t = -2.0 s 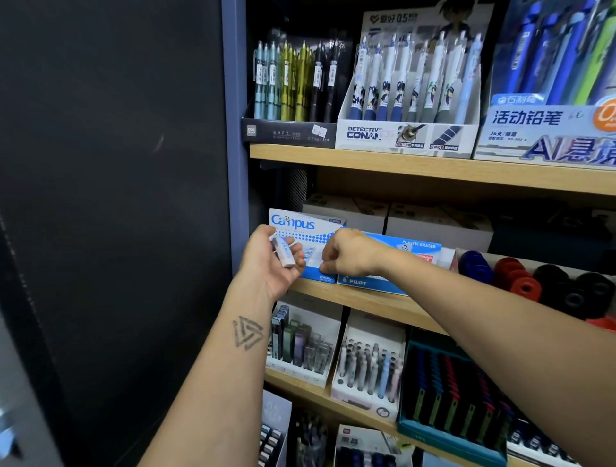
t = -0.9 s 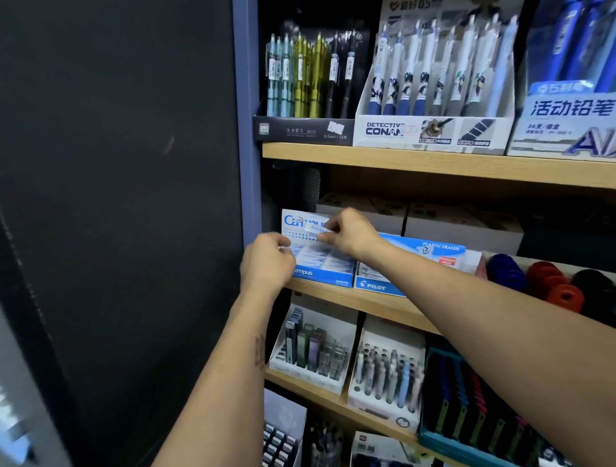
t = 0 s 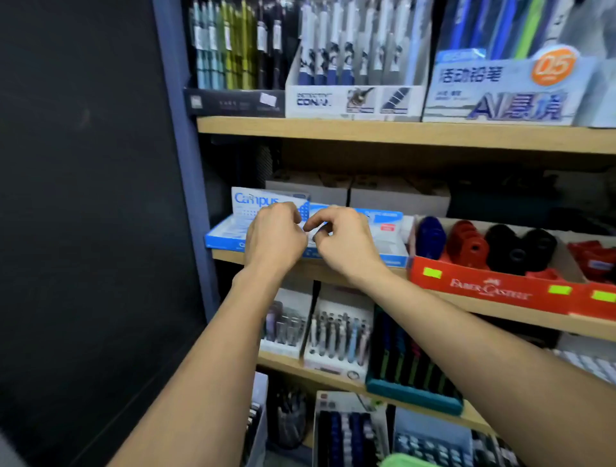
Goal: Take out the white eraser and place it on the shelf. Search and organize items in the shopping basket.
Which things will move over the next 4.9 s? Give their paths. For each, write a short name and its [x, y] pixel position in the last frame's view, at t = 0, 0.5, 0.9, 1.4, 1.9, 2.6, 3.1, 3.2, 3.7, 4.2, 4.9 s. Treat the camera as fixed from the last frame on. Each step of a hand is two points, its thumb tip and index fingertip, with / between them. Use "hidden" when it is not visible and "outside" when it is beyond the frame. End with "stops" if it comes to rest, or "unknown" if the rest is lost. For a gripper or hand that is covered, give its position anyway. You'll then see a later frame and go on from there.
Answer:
white eraser in blue-white sleeve: hidden hidden hidden hidden hidden hidden outside outside [432, 405] [341, 267] [265, 215]
handful of white erasers in blue sleeves: hidden outside outside outside outside outside outside outside [416, 433] [323, 295] [213, 236]
left hand: [288, 229]/[298, 222] outside outside outside outside outside outside outside [421, 389]/[412, 388] [330, 267]/[335, 270] [217, 215]/[211, 228]
right hand: [327, 236]/[304, 230] outside outside outside outside outside outside outside [435, 422]/[441, 398] [345, 265]/[352, 244] [272, 222]/[270, 217]

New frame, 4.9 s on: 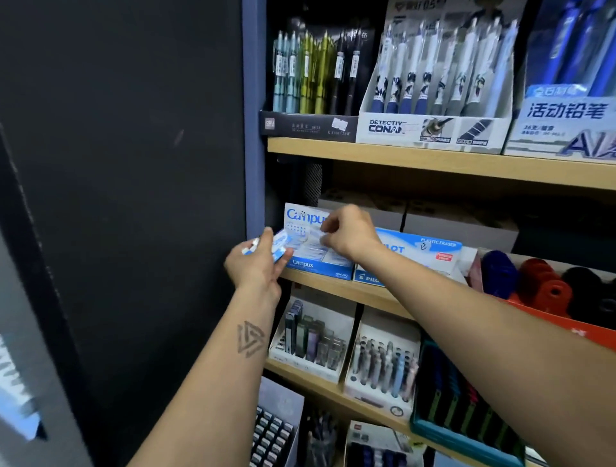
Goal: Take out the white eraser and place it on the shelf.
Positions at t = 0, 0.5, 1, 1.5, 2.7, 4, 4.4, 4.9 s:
white eraser in blue-white sleeve: [278, 240] [279, 240] [289, 239] [304, 232] hidden hidden hidden hidden
handful of white erasers in blue sleeves: [269, 249] [267, 251] [277, 254] [275, 255] [316, 247] [368, 247] [368, 253] [380, 252]
white eraser in blue sleeve: hidden hidden hidden hidden [337, 239] [380, 260] [390, 246] [382, 239]
left hand: [273, 229]/[266, 241] [272, 227]/[266, 242] [272, 221]/[280, 239] [272, 234]/[276, 243] [330, 237]/[324, 234] [384, 246]/[382, 252] [386, 253]/[381, 252] [391, 250]/[385, 251]
right hand: [321, 239]/[320, 234] [299, 236]/[294, 237] [300, 246]/[292, 228] [310, 244]/[313, 232] [344, 245]/[344, 237] [397, 260]/[389, 251] [399, 253]/[388, 236] [391, 247]/[384, 235]

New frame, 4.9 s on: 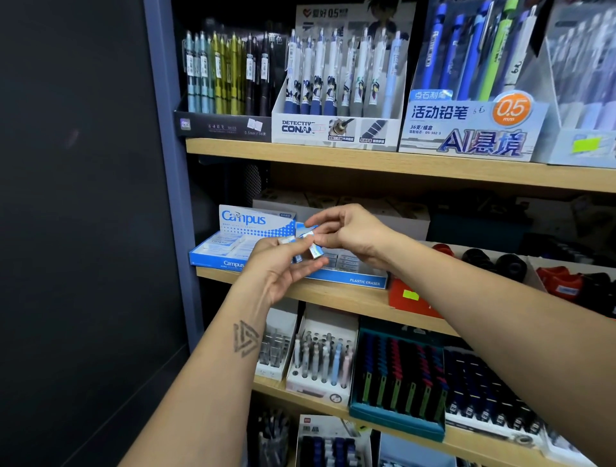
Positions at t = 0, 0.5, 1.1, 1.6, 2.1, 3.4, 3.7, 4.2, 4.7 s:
handful of white erasers in blue sleeves: [306, 247] [300, 250] [309, 248] [312, 241] [323, 245] [333, 224] hidden hidden hidden
white eraser in blue sleeve: [307, 235] [335, 235] hidden hidden hidden hidden hidden hidden hidden
left hand: [314, 245]/[311, 246] [309, 240]/[308, 238] [315, 246]/[321, 243] [314, 240]/[314, 243] [313, 242]/[309, 244] [325, 246]/[331, 234] [357, 278]/[356, 274] [339, 279]/[354, 282] [337, 274]/[355, 267]
right hand: [316, 242]/[308, 231] [344, 247]/[337, 239] [344, 255]/[342, 253] [321, 246]/[317, 238] [333, 250]/[330, 241] [333, 232]/[338, 231] [369, 257]/[359, 243] [363, 257]/[356, 244] [361, 248]/[354, 240]

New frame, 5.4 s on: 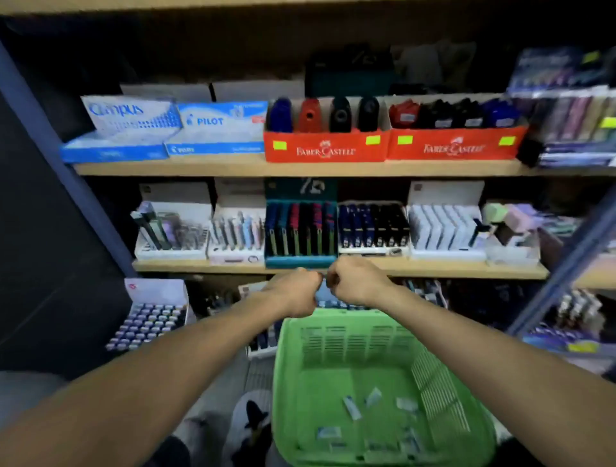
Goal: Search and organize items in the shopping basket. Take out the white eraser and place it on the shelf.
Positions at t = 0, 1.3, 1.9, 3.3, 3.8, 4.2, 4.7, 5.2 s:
white eraser in blue-white sleeve: hidden hidden hidden [376, 414] [371, 413] [362, 377] [324, 287] [230, 176]
white eraser in blue-white sleeve: hidden hidden hidden [357, 413] [358, 411] [349, 374] [306, 280] [199, 167]
handful of white sleeved erasers: hidden [354, 417] [355, 418] [335, 413] [351, 413] [339, 387] [295, 289] [194, 183]
left hand: [308, 297]/[315, 291] [348, 461]/[342, 426] [354, 431]/[341, 400] [340, 388]/[326, 396] [361, 420]/[350, 411] [351, 382]/[351, 386] [316, 289]/[311, 290] [220, 175]/[215, 174]
right hand: [339, 288]/[333, 291] outside/[387, 410] [374, 428]/[380, 383] [386, 408]/[376, 391] [376, 421]/[375, 411] [358, 391]/[362, 396] [314, 300]/[312, 291] [225, 196]/[237, 181]

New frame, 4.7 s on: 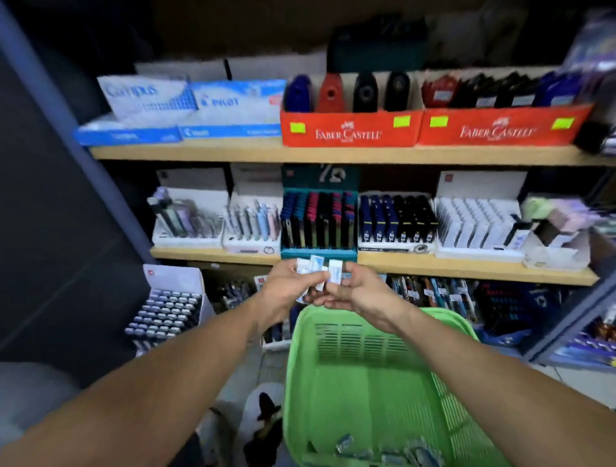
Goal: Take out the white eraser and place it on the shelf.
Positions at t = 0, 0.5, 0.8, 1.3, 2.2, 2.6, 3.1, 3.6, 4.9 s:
white eraser in blue-white sleeve: [335, 272] [231, 147] [153, 88] [143, 101] hidden hidden hidden hidden hidden
white eraser in blue-white sleeve: [316, 264] [198, 137] [113, 93] [40, 109] [64, 98] [111, 91] [140, 100] [137, 104] hidden
handful of white sleeved erasers: [304, 272] [193, 155] [113, 111] [44, 121] [64, 115] [92, 116] [87, 116] [69, 109] [162, 88]
left hand: [326, 274]/[321, 274] [222, 146]/[217, 146] [136, 100]/[130, 103] [73, 116]/[56, 118] [100, 110]/[91, 105] [121, 110]/[117, 106] [113, 109]/[108, 108] [98, 105]/[92, 106] [191, 85]/[181, 95]
right hand: [324, 285]/[322, 275] [227, 169]/[240, 153] [155, 105]/[167, 91] [153, 107]/[151, 96] [90, 91]/[93, 94] [118, 83]/[113, 72] [150, 103]/[149, 91] [150, 104]/[152, 99] [266, 109]/[251, 94]

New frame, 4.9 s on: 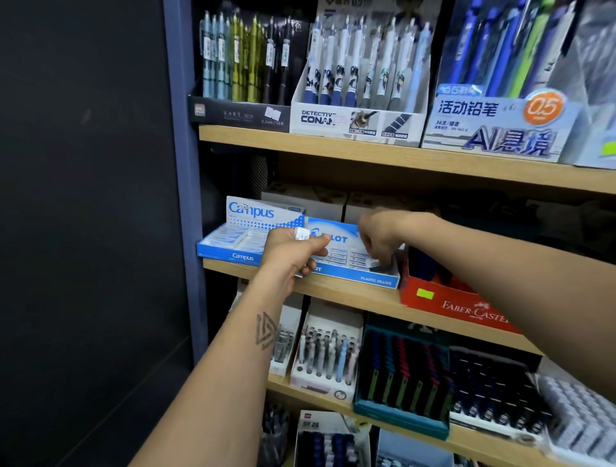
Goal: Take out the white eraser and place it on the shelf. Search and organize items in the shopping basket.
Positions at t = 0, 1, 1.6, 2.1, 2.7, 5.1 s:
handful of white sleeved erasers: [302, 235] [302, 251] [234, 232] [236, 234] [258, 234] hidden
white eraser in blue-white sleeve: hidden [297, 237] [280, 230] hidden hidden hidden
left hand: [328, 238]/[316, 244] [292, 226]/[307, 229] [229, 218]/[237, 225] [233, 231]/[235, 225] [228, 238]/[230, 233] outside
right hand: [384, 265]/[373, 249] [296, 239]/[307, 241] [283, 240]/[291, 227] [271, 233]/[265, 233] [266, 238]/[268, 232] outside

